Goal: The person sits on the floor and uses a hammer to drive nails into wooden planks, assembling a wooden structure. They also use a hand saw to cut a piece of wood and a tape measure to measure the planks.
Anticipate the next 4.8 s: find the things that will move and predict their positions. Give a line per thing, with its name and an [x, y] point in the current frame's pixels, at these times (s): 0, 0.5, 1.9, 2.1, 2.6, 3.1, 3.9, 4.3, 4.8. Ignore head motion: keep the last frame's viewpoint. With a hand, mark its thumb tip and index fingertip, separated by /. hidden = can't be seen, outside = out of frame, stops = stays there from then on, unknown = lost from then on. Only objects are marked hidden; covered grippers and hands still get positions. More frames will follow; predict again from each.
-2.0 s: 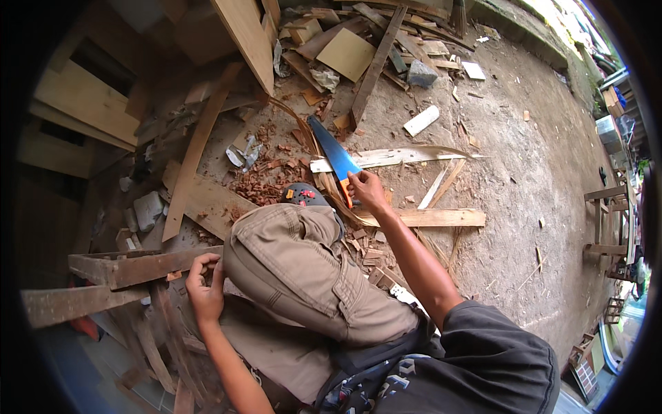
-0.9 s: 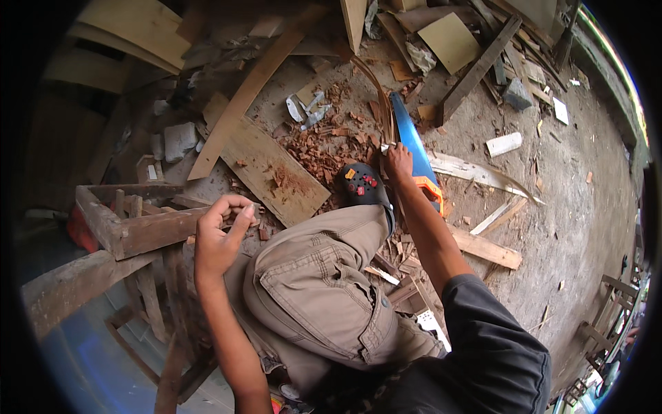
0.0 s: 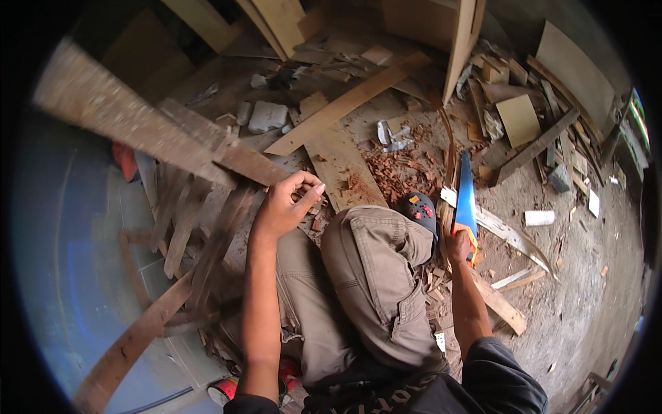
left hand: [322, 187]/[319, 188] [248, 231]/[249, 230] [242, 401]/[244, 398] outside outside/[255, 413] outside/[228, 413] [245, 392]/[245, 390] [246, 393]/[246, 390] [240, 395]/[241, 392]
right hand: [445, 232]/[459, 234] [449, 232]/[458, 230] [186, 347]/[201, 346] [179, 381]/[191, 378] [182, 365]/[191, 358] [225, 349]/[229, 340] [217, 305]/[211, 299] [211, 303]/[209, 298] [214, 297]/[220, 300]

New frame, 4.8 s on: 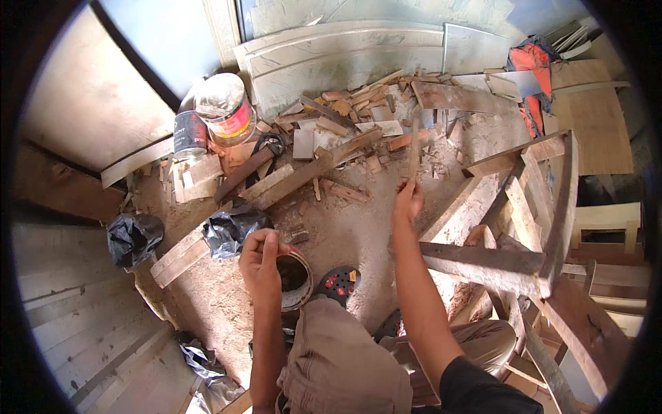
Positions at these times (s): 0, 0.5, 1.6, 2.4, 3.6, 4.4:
thin pale wooden stick: [415, 150] [489, 287] [532, 329] [430, 387] [421, 394] [421, 394]
left hand: [271, 232]/[276, 232] [445, 309]/[441, 261] [569, 331]/[574, 310] [522, 368]/[533, 350] [505, 363]/[511, 351] [504, 378]/[509, 373]
right hand: [411, 178]/[402, 180] [510, 352]/[501, 343] [549, 365]/[545, 361] outside/[416, 412] [365, 383]/[363, 383] [395, 403]/[391, 405]

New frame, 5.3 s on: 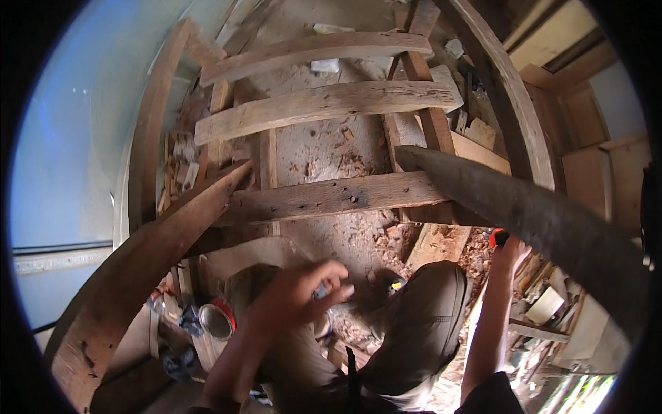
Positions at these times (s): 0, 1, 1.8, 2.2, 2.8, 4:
left hand: [345, 294]/[343, 278] outside outside outside unknown

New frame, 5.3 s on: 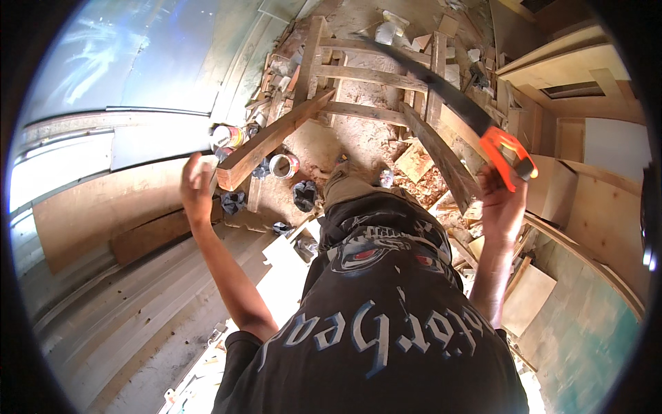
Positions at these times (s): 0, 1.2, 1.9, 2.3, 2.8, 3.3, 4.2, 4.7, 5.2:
hand saw with orange handle: [465, 109] [415, 227] [393, 229] [391, 247] [416, 200] [420, 194] stops
claw hammer with wooden handle: hidden hidden hidden hidden [398, 201] [384, 194] [385, 197] [417, 195] [400, 212]
left hand: [207, 166]/[199, 154] [247, 197]/[240, 148] [251, 155]/[260, 127] [350, 195]/[357, 188] [378, 197]/[374, 195] [361, 185]/[357, 185] [380, 189]/[378, 188] [390, 186]/[388, 186] [370, 197]/[370, 195]
right hand: [517, 173]/[502, 161] [416, 245]/[411, 245] [399, 246]/[393, 241] [388, 256]/[384, 251] [398, 208]/[397, 209] [378, 196]/[382, 200] [376, 194]/[382, 198] [409, 197]/[407, 198] [391, 220]/[384, 223]

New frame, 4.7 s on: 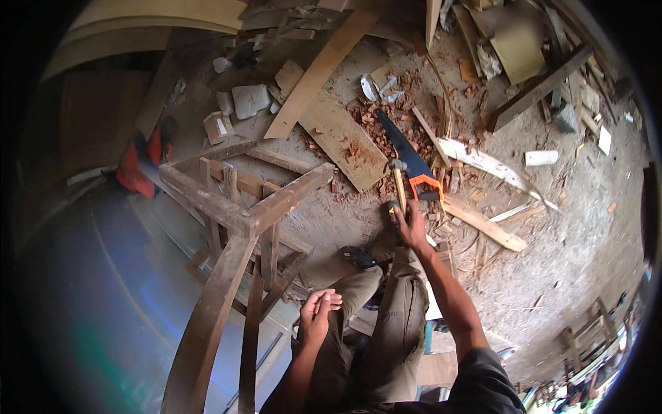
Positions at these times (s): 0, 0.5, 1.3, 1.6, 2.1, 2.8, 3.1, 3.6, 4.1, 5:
claw hammer with wooden handle: [400, 189] [387, 274] [306, 325] [279, 320] [273, 322] [271, 323] [274, 320] stops
left hand: [327, 296]/[333, 291] [310, 355]/[315, 346] [283, 391]/[295, 377] [256, 354]/[276, 347] [260, 346]/[272, 345] [261, 346]/[270, 345] [261, 346]/[271, 345] [260, 345]/[269, 345] [257, 346]/[267, 346] [256, 346]/[265, 348]
right hand: [397, 209]/[402, 206] [389, 300]/[397, 299] [317, 334]/[326, 342] [289, 327]/[291, 336] [283, 331]/[284, 338] [280, 334]/[286, 342] [284, 329]/[285, 339] stops

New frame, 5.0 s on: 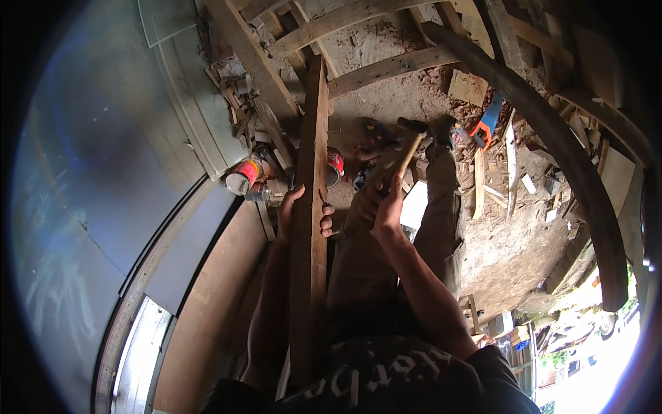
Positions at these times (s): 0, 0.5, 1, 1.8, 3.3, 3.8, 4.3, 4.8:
claw hammer with wooden handle: [405, 157] [366, 155] [427, 156] [434, 155] [365, 97] [380, 87] [384, 113] [363, 127]
left hand: [298, 184]/[324, 193] [294, 185]/[321, 194] [293, 187]/[323, 194] [289, 197]/[318, 201] unknown
right hand: [401, 174]/[378, 188] [373, 175]/[357, 200] [416, 173]/[389, 184] [430, 166]/[406, 179] [368, 106]/[377, 107] [389, 96]/[396, 95] [381, 126]/[381, 126] [367, 140]/[371, 139]

